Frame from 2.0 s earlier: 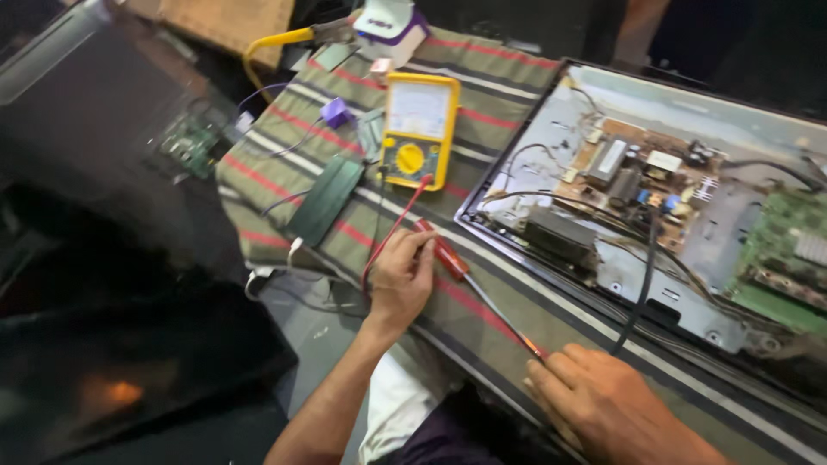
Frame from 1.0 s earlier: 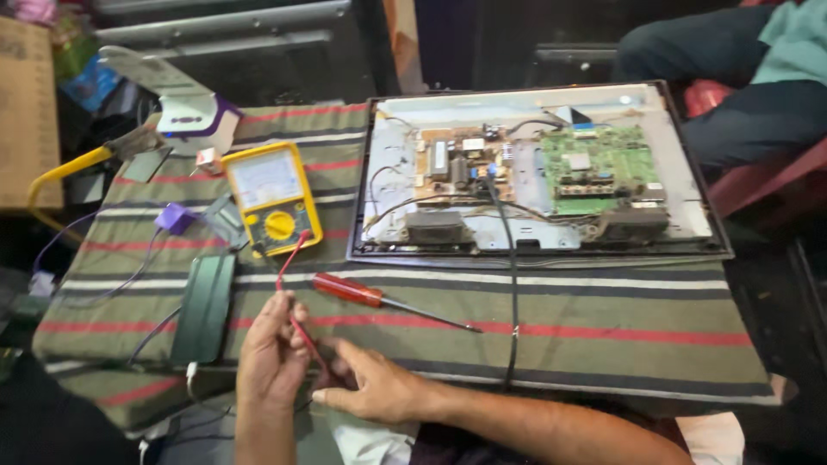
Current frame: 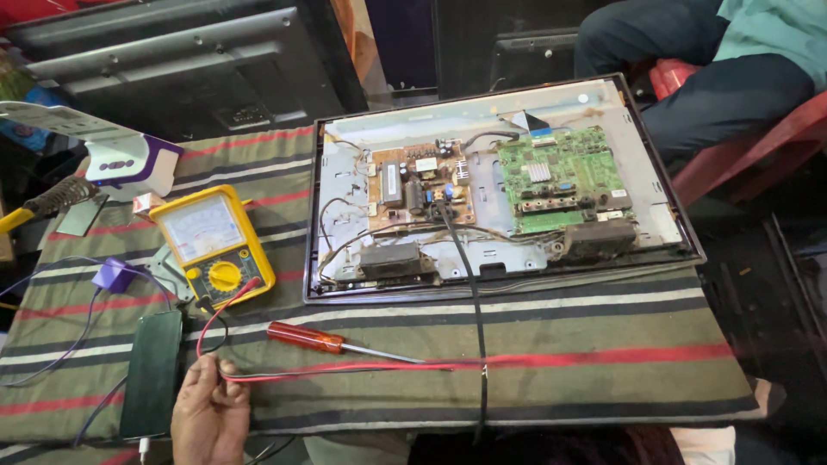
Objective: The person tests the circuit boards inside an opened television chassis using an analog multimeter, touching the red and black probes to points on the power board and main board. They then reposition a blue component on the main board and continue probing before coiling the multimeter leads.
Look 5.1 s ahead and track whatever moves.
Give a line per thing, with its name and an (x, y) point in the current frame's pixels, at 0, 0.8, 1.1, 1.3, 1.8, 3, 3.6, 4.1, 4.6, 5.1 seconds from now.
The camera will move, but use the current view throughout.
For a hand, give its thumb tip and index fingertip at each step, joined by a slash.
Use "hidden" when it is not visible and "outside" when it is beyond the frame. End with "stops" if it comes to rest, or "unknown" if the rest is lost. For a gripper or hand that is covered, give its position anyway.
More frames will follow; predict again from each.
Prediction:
red multimeter probe with lead: (413, 368) (545, 245) (429, 191) (457, 224) (513, 254) (518, 273) (517, 276) (518, 277) (448, 221) (463, 225)
black multimeter probe with lead: (375, 371) (595, 251) (624, 127) (624, 129) (587, 142) (586, 137) (611, 116) (589, 132) (505, 261) (489, 263)
left hand: (203, 361)/(213, 356) (551, 273)/(541, 251) (458, 179)/(462, 171) (486, 208)/(480, 185) (509, 261)/(516, 225) (507, 278)/(513, 239) (524, 277)/(511, 241) (522, 279)/(510, 242) (458, 230)/(447, 183) (467, 231)/(472, 195)
right hand: (707, 356)/(696, 359) (522, 197)/(528, 198) (577, 86)/(587, 121) (712, 44)/(631, 97) (613, 68)/(591, 108) (537, 146)/(528, 148) (559, 126)/(551, 135) (538, 153)/(533, 156) (499, 245)/(489, 232) (500, 270)/(510, 254)

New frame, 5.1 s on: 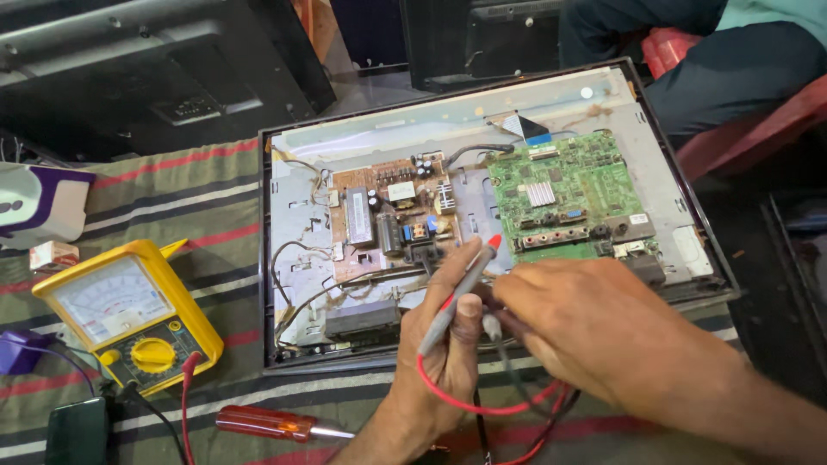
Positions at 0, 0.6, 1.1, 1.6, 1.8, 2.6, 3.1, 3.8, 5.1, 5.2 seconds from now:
red multimeter probe with lead: (461, 293) (526, 331) (759, 90) (587, 158) (586, 157) (577, 158) (576, 157) (576, 156) (538, 160) (581, 150)
black multimeter probe with lead: (491, 320) (492, 320) (587, 367) (550, 351) (528, 322) (521, 317) (533, 305) (521, 308) hidden hidden
left hand: (469, 308)/(467, 246) (522, 333)/(472, 228) (553, 349)/(548, 322) (534, 329)/(531, 301) (521, 326)/(518, 282) (527, 311)/(503, 271) (537, 296)/(512, 275) (529, 304)/(504, 273) (523, 294)/(514, 286) (529, 292)/(511, 284)
right hand: (506, 330)/(516, 308) (531, 277)/(519, 246) (689, 73)/(694, 81) (543, 161)/(545, 157) (541, 163)/(537, 159) (532, 171)/(530, 168) (533, 165)/(531, 161) (533, 165)/(531, 160) (515, 169)/(516, 168) (533, 166)/(533, 164)

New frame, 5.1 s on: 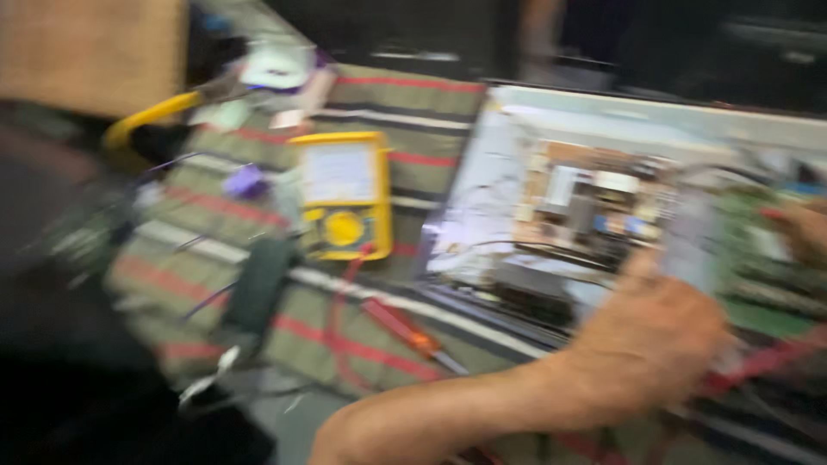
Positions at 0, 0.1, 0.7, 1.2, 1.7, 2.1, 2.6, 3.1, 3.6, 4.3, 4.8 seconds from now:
red multimeter probe with lead: (795, 217) outside outside outside outside outside outside outside outside outside hidden
left hand: (706, 350)/(697, 337) (722, 352)/(699, 333) (722, 355)/(704, 313) (722, 359)/(703, 311) (722, 361)/(706, 313) (718, 361)/(706, 311) (719, 361)/(705, 314) (722, 361)/(707, 316) (723, 363)/(708, 313) (723, 365)/(708, 322) (703, 347)/(682, 337)
right hand: (756, 216)/(752, 215) (781, 221)/(776, 220) (790, 217)/(781, 214) (789, 220)/(780, 219) (790, 220)/(780, 219) (789, 220)/(783, 222) stops

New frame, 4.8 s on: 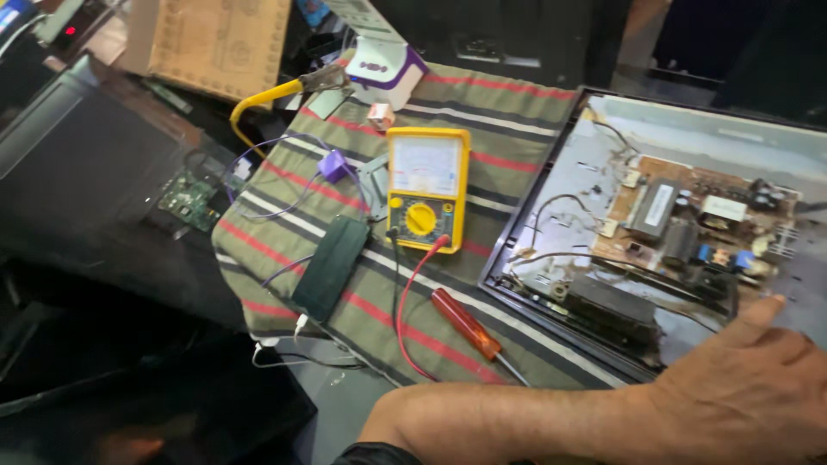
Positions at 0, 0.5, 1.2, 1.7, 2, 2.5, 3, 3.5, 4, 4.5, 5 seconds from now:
black multimeter probe with lead: hidden hidden outside outside outside outside outside outside (618, 165) (564, 136) (561, 140)
left hand: (816, 413)/(788, 397) (824, 420)/(813, 396) outside outside outside (817, 429)/outside (814, 443)/outside outside (667, 144)/(664, 131) (564, 121)/(581, 133) (584, 140)/(593, 146)

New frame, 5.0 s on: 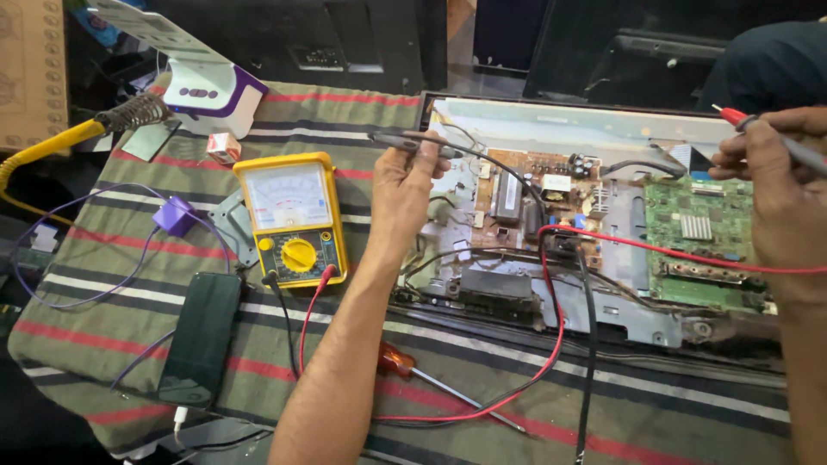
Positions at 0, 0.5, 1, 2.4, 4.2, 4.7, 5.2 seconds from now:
red multimeter probe with lead: (778, 139) (754, 162) (740, 168) (664, 148) (641, 152) (656, 145) (675, 136)
black multimeter probe with lead: (413, 145) (415, 154) (418, 159) (425, 156) (430, 141) (426, 154) (426, 155)
left hand: (432, 141)/(442, 146) (433, 145)/(433, 164) (437, 151)/(431, 172) (442, 150)/(432, 170) (449, 150)/(442, 151) (443, 151)/(434, 165) (445, 150)/(435, 164)
right hand: (756, 124)/(754, 124) (704, 139)/(707, 134) (691, 155)/(689, 146) (625, 160)/(630, 166) (616, 165)/(630, 177) (621, 157)/(622, 163) (637, 145)/(641, 159)

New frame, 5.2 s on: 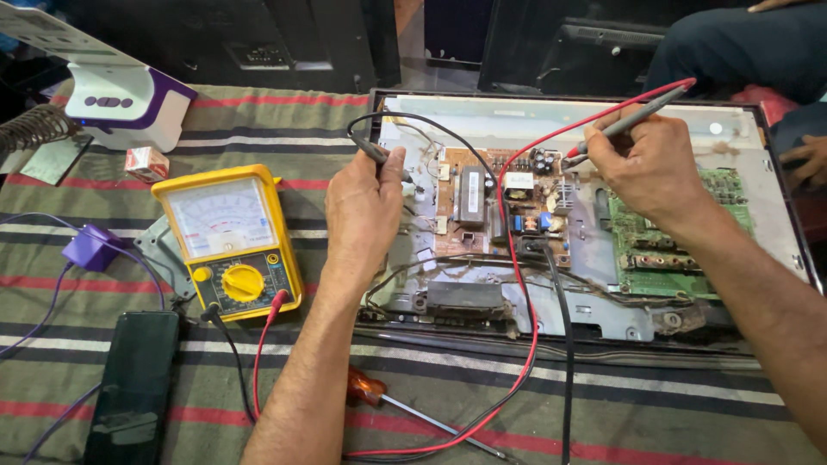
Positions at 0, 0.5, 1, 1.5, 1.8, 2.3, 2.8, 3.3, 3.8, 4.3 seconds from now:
red multimeter probe with lead: (627, 123) (623, 125) (617, 124) (617, 125) (618, 126) (619, 136) (624, 129) (586, 105) (587, 115) (588, 114)
right hand: (591, 133)/(596, 147) (588, 134)/(592, 145) (584, 137)/(590, 151) (582, 140)/(589, 150) (583, 140)/(590, 150) (582, 149)/(584, 158) (580, 140)/(582, 148) (550, 119)/(550, 128) (549, 133)/(549, 139) (549, 136)/(554, 143)

